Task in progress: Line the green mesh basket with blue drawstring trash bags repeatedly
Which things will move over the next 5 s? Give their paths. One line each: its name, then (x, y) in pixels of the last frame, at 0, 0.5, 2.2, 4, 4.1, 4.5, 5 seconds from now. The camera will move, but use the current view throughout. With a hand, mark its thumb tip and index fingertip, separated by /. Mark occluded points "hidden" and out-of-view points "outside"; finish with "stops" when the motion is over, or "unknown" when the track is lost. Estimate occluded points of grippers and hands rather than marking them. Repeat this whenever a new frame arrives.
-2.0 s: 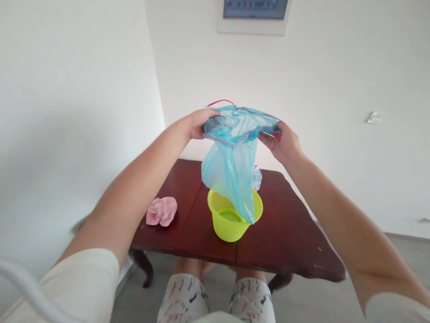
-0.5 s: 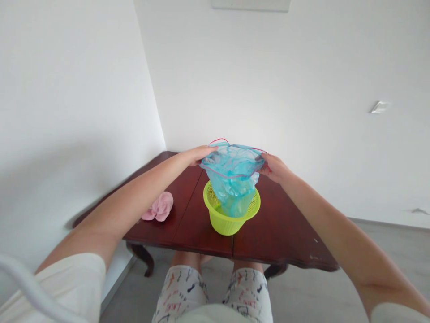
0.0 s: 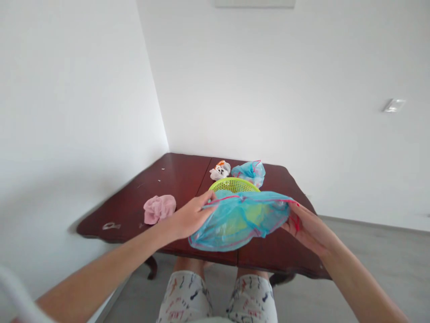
blue drawstring trash bag: (241, 219) (248, 206) (234, 207) stops
left hand: (218, 204)/(215, 209) (222, 185)/(223, 194) unknown
right hand: (286, 200)/(279, 199) (283, 201)/(285, 204) (254, 191)/(256, 196) (235, 205)/(233, 207) (249, 195)/(245, 196) unknown

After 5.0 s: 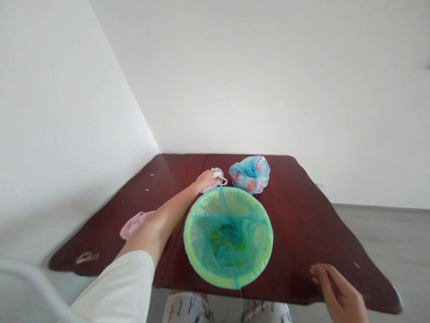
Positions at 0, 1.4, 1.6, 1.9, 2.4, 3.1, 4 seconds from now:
crumpled white tissues: (215, 179) (223, 244) stops
left hand: (221, 178)/(218, 173) (183, 228)/(185, 232) (174, 262)/(179, 259) (190, 256)/(194, 256) (192, 261)/(193, 266) (192, 261)/(194, 266) (201, 250)/(202, 249)
right hand: (314, 272)/(311, 272) (272, 282)/(272, 272) (255, 280)/(253, 274) (251, 274)/(243, 274) (245, 275)/(239, 277) (240, 271)/(238, 272) (268, 253)/(263, 251)

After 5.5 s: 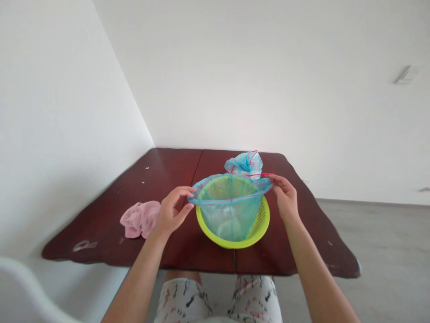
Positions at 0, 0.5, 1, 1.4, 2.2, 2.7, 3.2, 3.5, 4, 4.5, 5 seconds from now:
blue drawstring trash bag: (230, 205) (233, 206) (234, 205) (234, 199) (231, 211) (230, 223) (226, 238) (226, 224) (227, 218) stops
left hand: (192, 202)/(193, 198) (206, 181)/(203, 186) (211, 190)/(209, 192) (199, 166)/(196, 172) (181, 161)/(180, 174) (244, 178)/(244, 157) (267, 195)/(235, 199) (239, 174)/(239, 190) (231, 167)/(235, 175) (220, 159)/(232, 168) (217, 160)/(227, 173)
right hand: (271, 185)/(268, 177) (273, 175)/(275, 172) (271, 185)/(271, 182) (281, 182)/(282, 179) (282, 195)/(277, 189) (252, 191)/(239, 192) (247, 199)/(236, 204) (240, 179)/(244, 181) (257, 175)/(257, 187) (244, 191)/(247, 197) (253, 183)/(252, 189)

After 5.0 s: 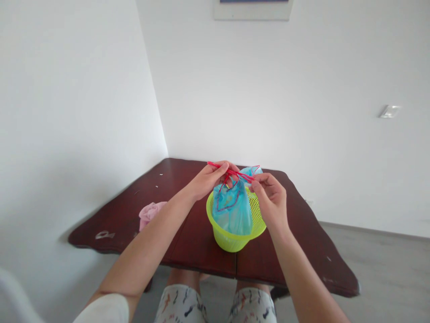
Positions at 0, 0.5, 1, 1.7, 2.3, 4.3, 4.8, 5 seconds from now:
blue drawstring trash bag: (232, 206) (232, 210) (234, 209) (236, 203) (240, 211) hidden (274, 215) (274, 215)
pink cloth: (150, 214) (150, 214) (150, 214) (150, 214) (150, 214) (159, 213) (163, 213) (165, 213)
left hand: (231, 162)/(236, 174) (237, 173)/(238, 182) (238, 178)/(255, 163) (214, 167)/(229, 165) (239, 223)/(232, 202) (168, 221)/(159, 206) (171, 220)/(166, 212) (172, 220)/(166, 212)
right hand: (254, 180)/(254, 185) (238, 186)/(241, 188) (236, 170)/(235, 180) (265, 170)/(265, 184) (259, 192)/(259, 205) unknown

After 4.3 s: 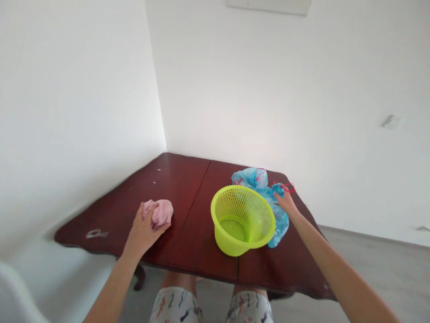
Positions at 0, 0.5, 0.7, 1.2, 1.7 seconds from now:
pink cloth: (158, 213) (162, 213) (165, 213) (166, 210) (225, 203)
left hand: (166, 221)/(157, 205) (169, 219)/(163, 210) (170, 220)/(164, 211) (162, 211)/(156, 207) (208, 209)/(197, 191)

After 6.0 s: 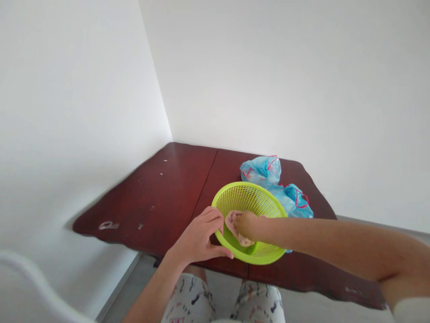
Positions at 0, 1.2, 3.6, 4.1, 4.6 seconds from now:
pink cloth: hidden (245, 242) hidden hidden (244, 221)
green mesh basket: (250, 223) (251, 225) (252, 227) (252, 228) (252, 231)

